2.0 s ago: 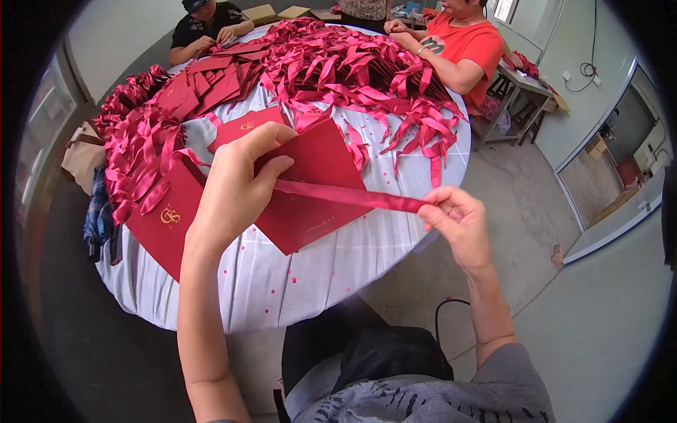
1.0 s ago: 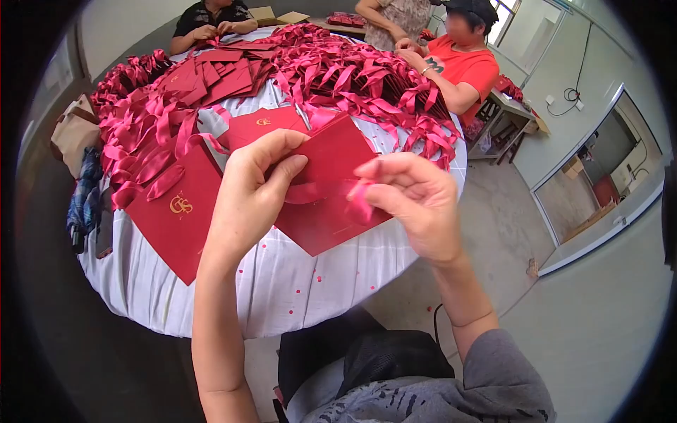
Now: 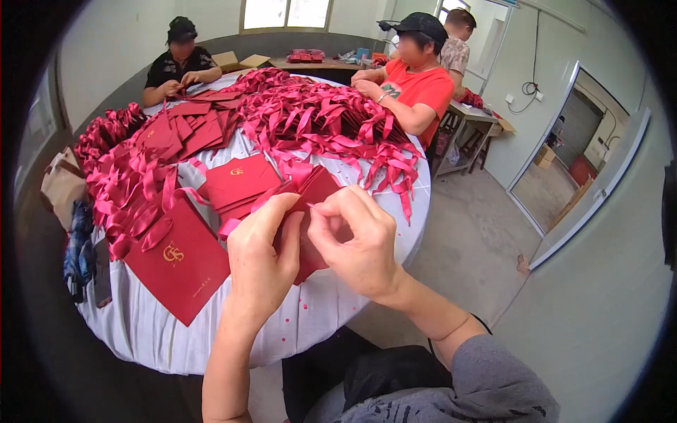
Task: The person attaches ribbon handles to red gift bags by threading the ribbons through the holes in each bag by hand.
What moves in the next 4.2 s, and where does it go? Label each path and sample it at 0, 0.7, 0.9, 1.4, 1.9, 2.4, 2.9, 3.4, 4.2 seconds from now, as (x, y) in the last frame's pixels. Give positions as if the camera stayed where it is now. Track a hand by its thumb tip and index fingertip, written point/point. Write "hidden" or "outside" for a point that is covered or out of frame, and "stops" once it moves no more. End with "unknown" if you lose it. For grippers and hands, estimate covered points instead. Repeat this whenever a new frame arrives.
red gift bag with gold logo: (307, 233) (329, 241) (327, 254) (316, 244) (316, 246) (315, 245) (297, 250) (296, 242) (309, 248)
pink satin ribbon: (314, 217) (315, 227) (316, 229) (316, 235) (319, 236) (317, 234) (296, 256) (307, 256) (326, 247)
left hand: (297, 215)/(296, 202) (313, 218)/(321, 199) (311, 236)/(322, 221) (311, 234)/(312, 228) (304, 232)/(306, 219) (301, 226)/(301, 218) (293, 219)/(302, 212) (289, 219)/(297, 208) (297, 222)/(295, 196)
right hand: (318, 211)/(326, 211) (335, 212)/(341, 198) (330, 232)/(336, 210) (315, 218)/(316, 221) (301, 205)/(304, 210) (345, 152)/(339, 159) (317, 238)/(317, 232) (330, 244)/(310, 235) (314, 205)/(321, 203)

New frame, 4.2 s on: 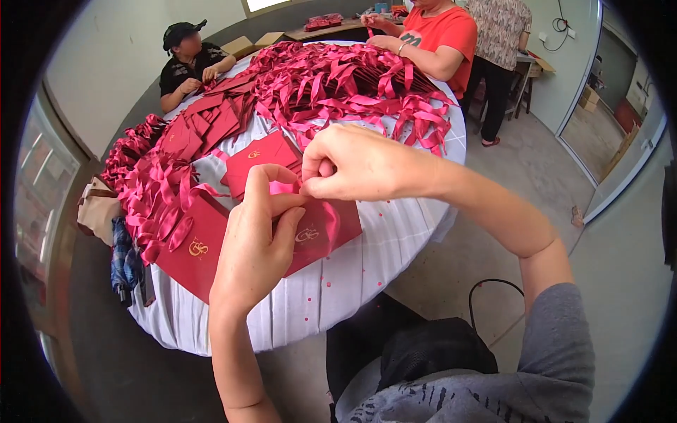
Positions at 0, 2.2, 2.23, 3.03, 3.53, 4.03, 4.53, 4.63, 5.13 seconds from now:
red gift bag with gold logo: (312, 231) (319, 219) (321, 217) (273, 237) (287, 222) (335, 197) (321, 213) (323, 214) (318, 214)
left hand: (294, 206)/(286, 180) (319, 223)/(304, 204) (319, 223)/(304, 206) (323, 212)/(312, 186) (339, 201)/(323, 173) (336, 214)/(313, 165) (320, 217)/(291, 151) (322, 216)/(285, 144) (316, 218)/(268, 136)
right hand: (313, 184)/(325, 179) (338, 146)/(340, 180) (338, 147)/(336, 178) (319, 157)/(306, 149) (368, 115)/(358, 90) (336, 132)/(325, 122) (303, 167)/(315, 193) (306, 166)/(316, 184) (297, 179)/(288, 173)

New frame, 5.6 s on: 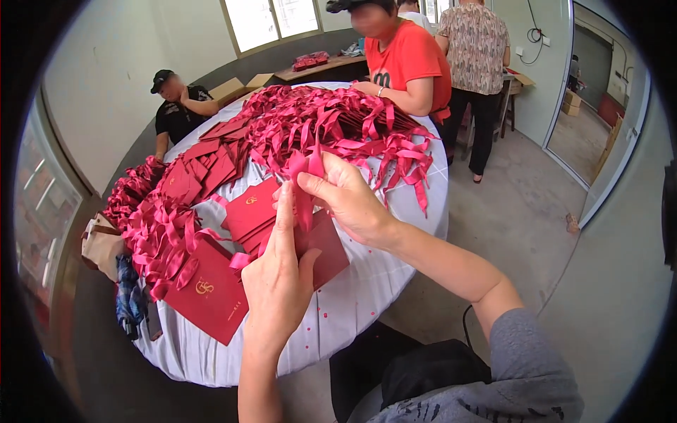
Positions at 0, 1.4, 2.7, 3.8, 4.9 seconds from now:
red gift bag with gold logo: (315, 252) (317, 255) (322, 273) (328, 278) (342, 285)
left hand: (310, 257)/(287, 188) (306, 248)/(313, 216) (288, 254)/(289, 239) (292, 259)/(276, 226) (308, 260)/(307, 249)
right hand: (300, 173)/(291, 167) (296, 193)/(285, 211) (305, 191)/(325, 186) (284, 243)/(298, 236) (268, 253)/(278, 261)

